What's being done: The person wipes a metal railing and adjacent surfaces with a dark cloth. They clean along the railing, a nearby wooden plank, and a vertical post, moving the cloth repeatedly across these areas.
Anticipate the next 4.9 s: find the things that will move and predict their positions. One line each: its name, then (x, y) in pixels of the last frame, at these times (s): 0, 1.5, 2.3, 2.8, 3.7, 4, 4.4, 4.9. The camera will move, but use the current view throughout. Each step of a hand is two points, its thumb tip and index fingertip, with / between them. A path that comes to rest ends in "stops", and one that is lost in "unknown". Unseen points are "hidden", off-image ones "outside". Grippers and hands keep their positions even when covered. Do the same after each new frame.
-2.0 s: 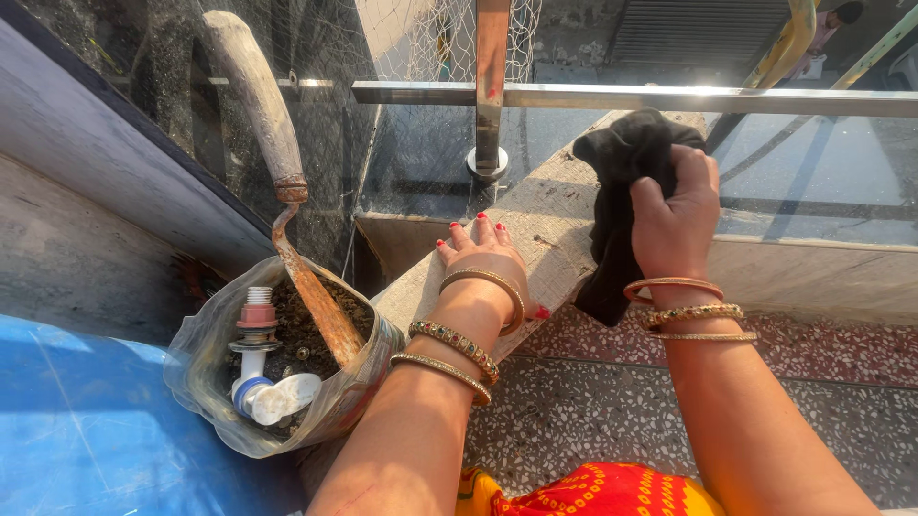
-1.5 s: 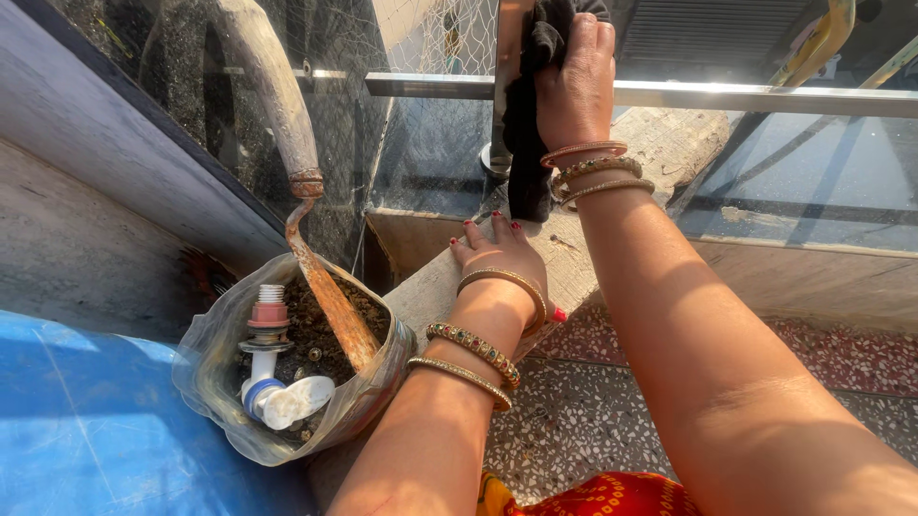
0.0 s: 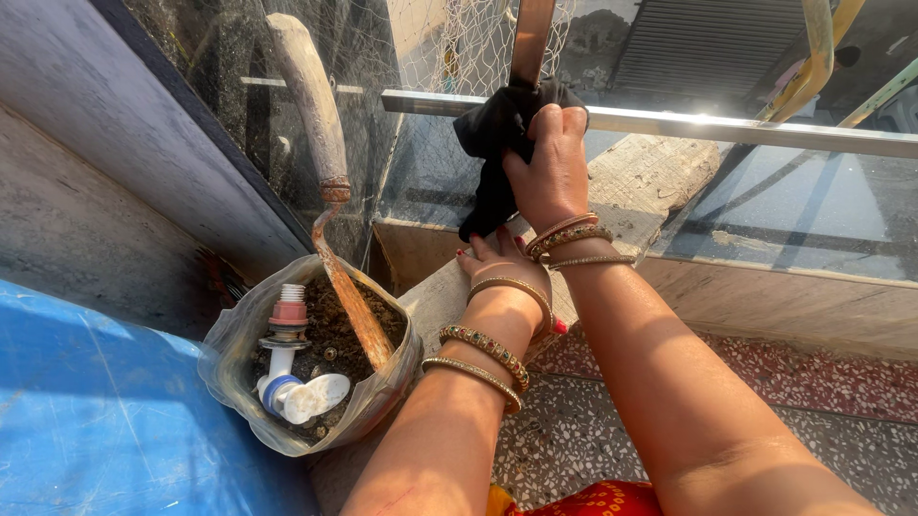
black cloth: (502, 136) (498, 116) (489, 63) (487, 138) (483, 77) (466, 140) (442, 139) (438, 155)
right hand: (508, 150)/(537, 121) (507, 137)/(506, 108) (516, 94)/(507, 49) (504, 167)/(492, 143) (496, 127)/(487, 59) (483, 188)/(461, 134) (457, 138)/(458, 50) (454, 146)/(458, 86)

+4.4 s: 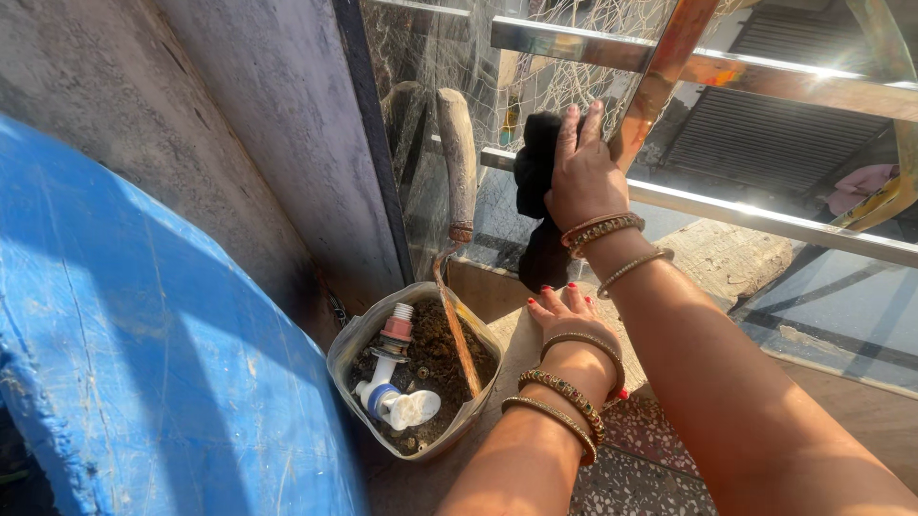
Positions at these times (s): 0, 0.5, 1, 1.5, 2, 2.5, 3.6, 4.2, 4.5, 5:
black cloth: (539, 179) (528, 191) (491, 201) (521, 188) (499, 178) (516, 185) (488, 196) (517, 218) (511, 223) (522, 216)
left hand: (607, 377)/(583, 300) (607, 380)/(592, 296) (615, 377)/(605, 295) (612, 370)/(602, 295) (609, 367)/(601, 294) (606, 364)/(598, 298) (605, 350)/(591, 299) (611, 358)/(593, 289) (580, 348)/(578, 299) (618, 346)/(598, 296)
right hand: (554, 181)/(576, 101) (546, 185)/(563, 130) (497, 169)/(513, 94) (544, 175)/(557, 124) (513, 183)/(527, 110) (543, 174)/(545, 116) (501, 218)/(481, 163) (532, 213)/(534, 177) (515, 218)/(529, 182) (520, 234)/(515, 193)

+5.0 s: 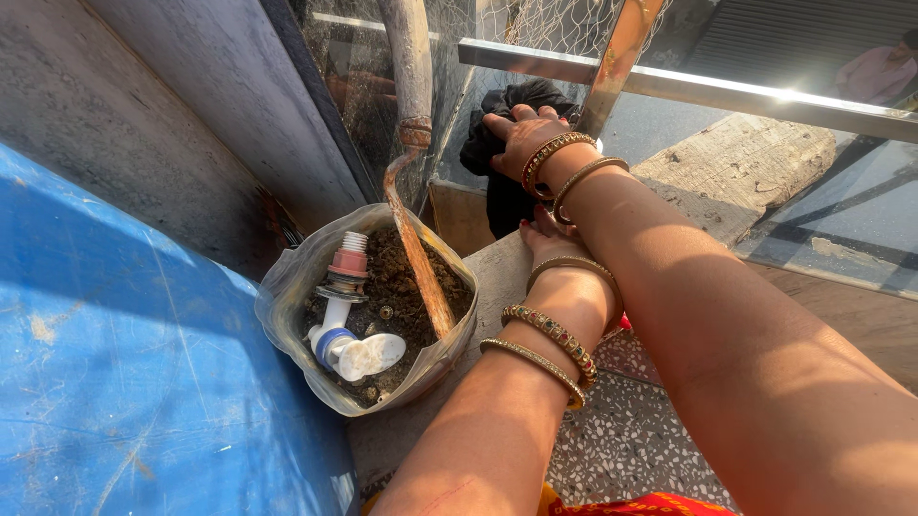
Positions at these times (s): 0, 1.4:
left hand: (609, 277)/(586, 225) (618, 259)/(581, 213)

